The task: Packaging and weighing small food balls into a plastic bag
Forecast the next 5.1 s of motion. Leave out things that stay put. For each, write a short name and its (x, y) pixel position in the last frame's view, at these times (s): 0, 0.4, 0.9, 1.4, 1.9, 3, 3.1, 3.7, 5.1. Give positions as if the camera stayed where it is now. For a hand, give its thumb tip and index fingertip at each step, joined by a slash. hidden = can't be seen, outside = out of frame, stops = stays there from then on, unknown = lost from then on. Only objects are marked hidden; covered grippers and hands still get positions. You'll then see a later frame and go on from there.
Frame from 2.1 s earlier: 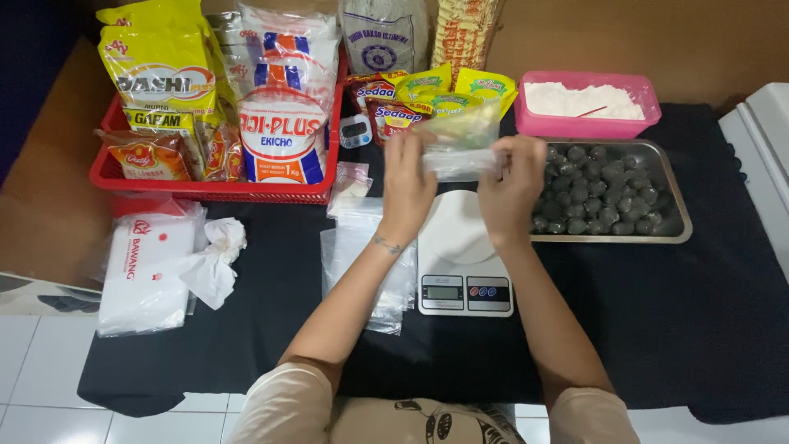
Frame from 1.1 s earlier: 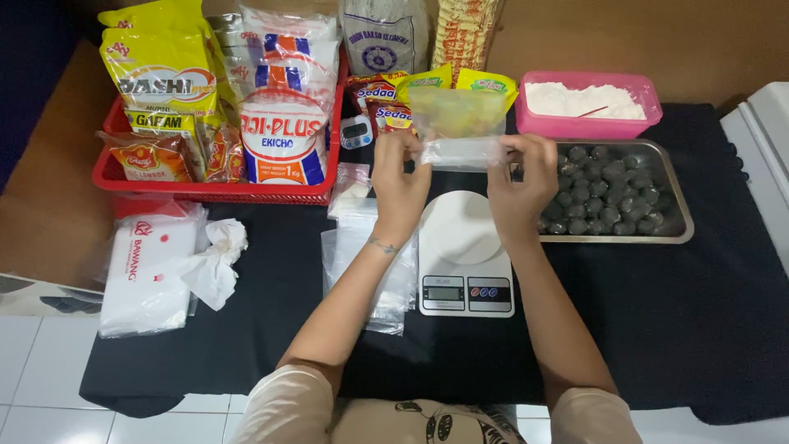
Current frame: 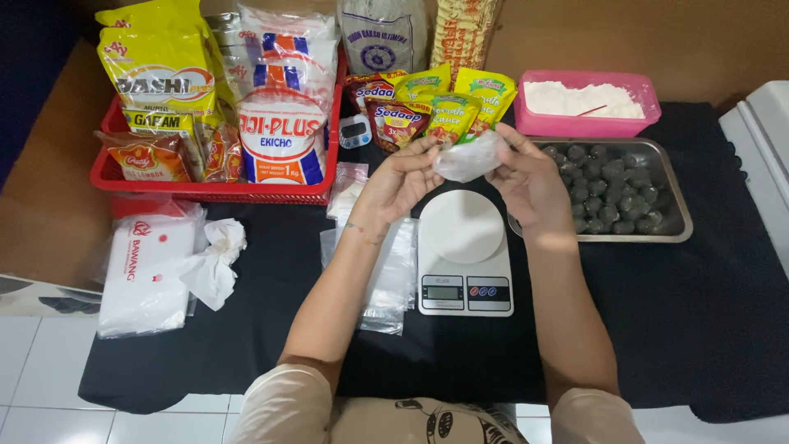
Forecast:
clear plastic bag: (469, 158) (464, 153) (448, 157) (464, 161) (465, 162) (468, 157) (465, 158) (447, 171) (454, 189)
white digital kitchen scale: (465, 253) (465, 253) (465, 253) (465, 253) (465, 253) (465, 253) (465, 253) (464, 255) (461, 230)
left hand: (436, 153)/(439, 138) (414, 140)/(421, 129) (421, 155)/(407, 109) (432, 173)/(433, 158) (427, 174)/(430, 156) (442, 160)/(461, 145) (441, 160)/(462, 144) (424, 176)/(439, 158) (430, 194)/(449, 175)
right hand: (497, 151)/(497, 124) (510, 142)/(500, 128) (450, 172)/(470, 145) (489, 157)/(487, 149) (513, 163)/(504, 166) (486, 154)/(488, 143) (493, 155)/(480, 157) (462, 261)/(466, 225) (472, 192)/(466, 176)

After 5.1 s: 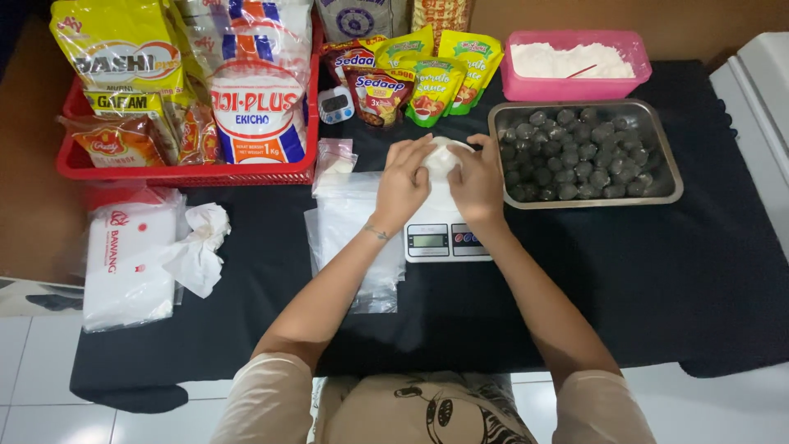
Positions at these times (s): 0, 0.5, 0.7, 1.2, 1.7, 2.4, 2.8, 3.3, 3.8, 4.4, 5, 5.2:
small dark food ball: hidden hidden hidden hidden hidden (506, 121) (492, 144) (488, 148) (483, 150) (444, 159) (435, 161) (433, 162)
right hand: (460, 162)/(454, 147) (462, 163)/(452, 145) (463, 160)/(456, 146) (496, 137)/(492, 134) (520, 139)/(536, 127) (500, 133)/(515, 113) (486, 156)/(503, 136) (488, 156)/(501, 138) (480, 156)/(495, 140) (445, 164)/(449, 151) (437, 167)/(444, 158) (437, 166)/(440, 157)

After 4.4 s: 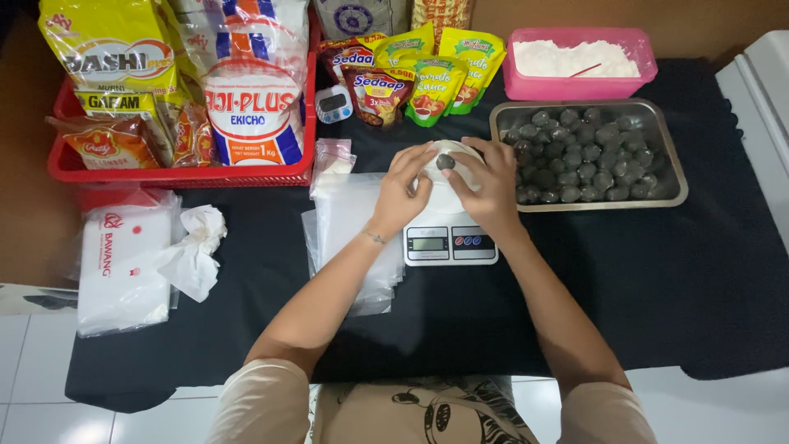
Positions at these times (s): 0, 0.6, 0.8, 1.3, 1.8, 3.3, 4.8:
small dark food ball: hidden hidden hidden hidden hidden (613, 155) (477, 157)
right hand: (446, 166)/(450, 153) (437, 169)/(444, 160) (438, 168)/(441, 158) (442, 164)/(440, 153) (495, 147)/(497, 144) (603, 164)/(621, 151) (472, 166)/(486, 146)

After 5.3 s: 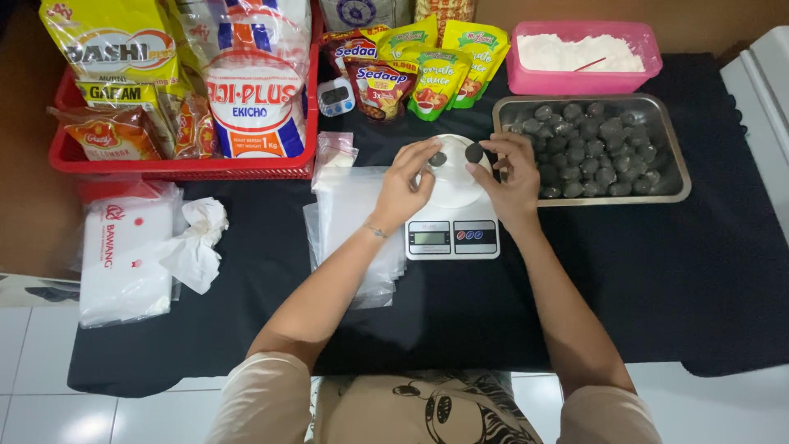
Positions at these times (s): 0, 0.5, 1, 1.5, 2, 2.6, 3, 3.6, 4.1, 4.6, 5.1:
small dark food ball: (473, 153) (454, 159) stops
small dark food ball: hidden hidden hidden hidden hidden hidden hidden (626, 145) (558, 128) (491, 147) (479, 151)
right hand: (469, 162)/(484, 142) (455, 166)/(460, 146) (462, 155)/(463, 145) (459, 158)/(456, 151) (468, 159)/(461, 149) (593, 152)/(601, 149) (613, 164)/(633, 164) (622, 147)/(633, 146) (554, 136)/(571, 121) (485, 159)/(501, 136) (481, 159)/(490, 142)

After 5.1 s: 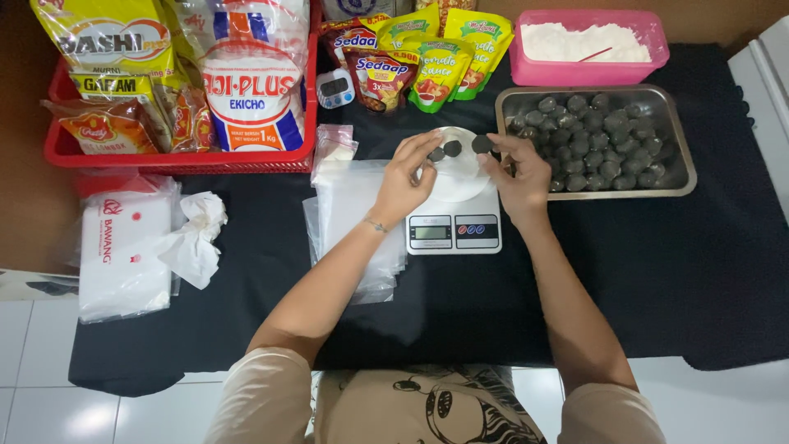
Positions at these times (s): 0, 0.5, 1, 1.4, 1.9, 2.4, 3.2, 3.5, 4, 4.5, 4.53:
small dark food ball: (482, 144) (465, 153) stops
right hand: (483, 153)/(493, 135) (465, 160)/(471, 144) (470, 161)/(472, 146) (474, 160)/(472, 151) (472, 156)/(473, 151) (485, 152)/(482, 148) (635, 136)/(646, 133) (643, 160)/(661, 164) (627, 165)/(641, 171) (625, 139)/(648, 134) (621, 138)/(644, 133)

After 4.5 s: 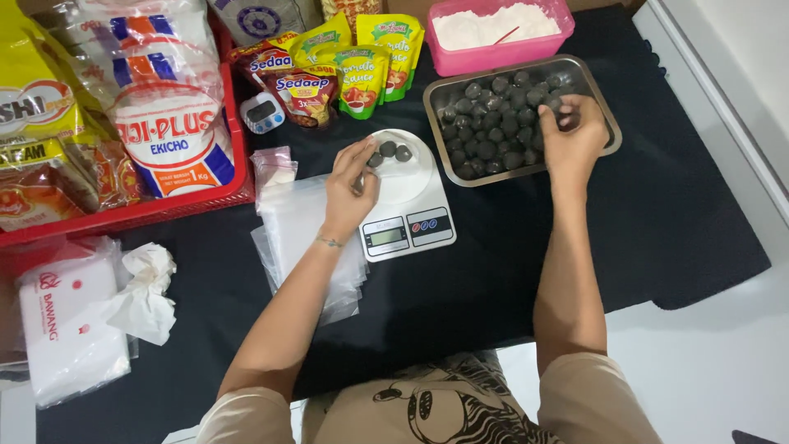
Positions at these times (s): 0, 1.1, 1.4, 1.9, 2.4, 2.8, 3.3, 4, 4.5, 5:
small dark food ball: (552, 104) (431, 136) (426, 135) (412, 142) (392, 156) (386, 159) stops
right hand: (543, 110)/(562, 102) (431, 144)/(439, 129) (429, 144)/(438, 129) (415, 147)/(420, 132) (399, 159)/(397, 148) (390, 168)/(390, 155) (391, 165)/(396, 146) (436, 131)/(436, 131) (533, 96)/(532, 106) (578, 114)/(589, 115)

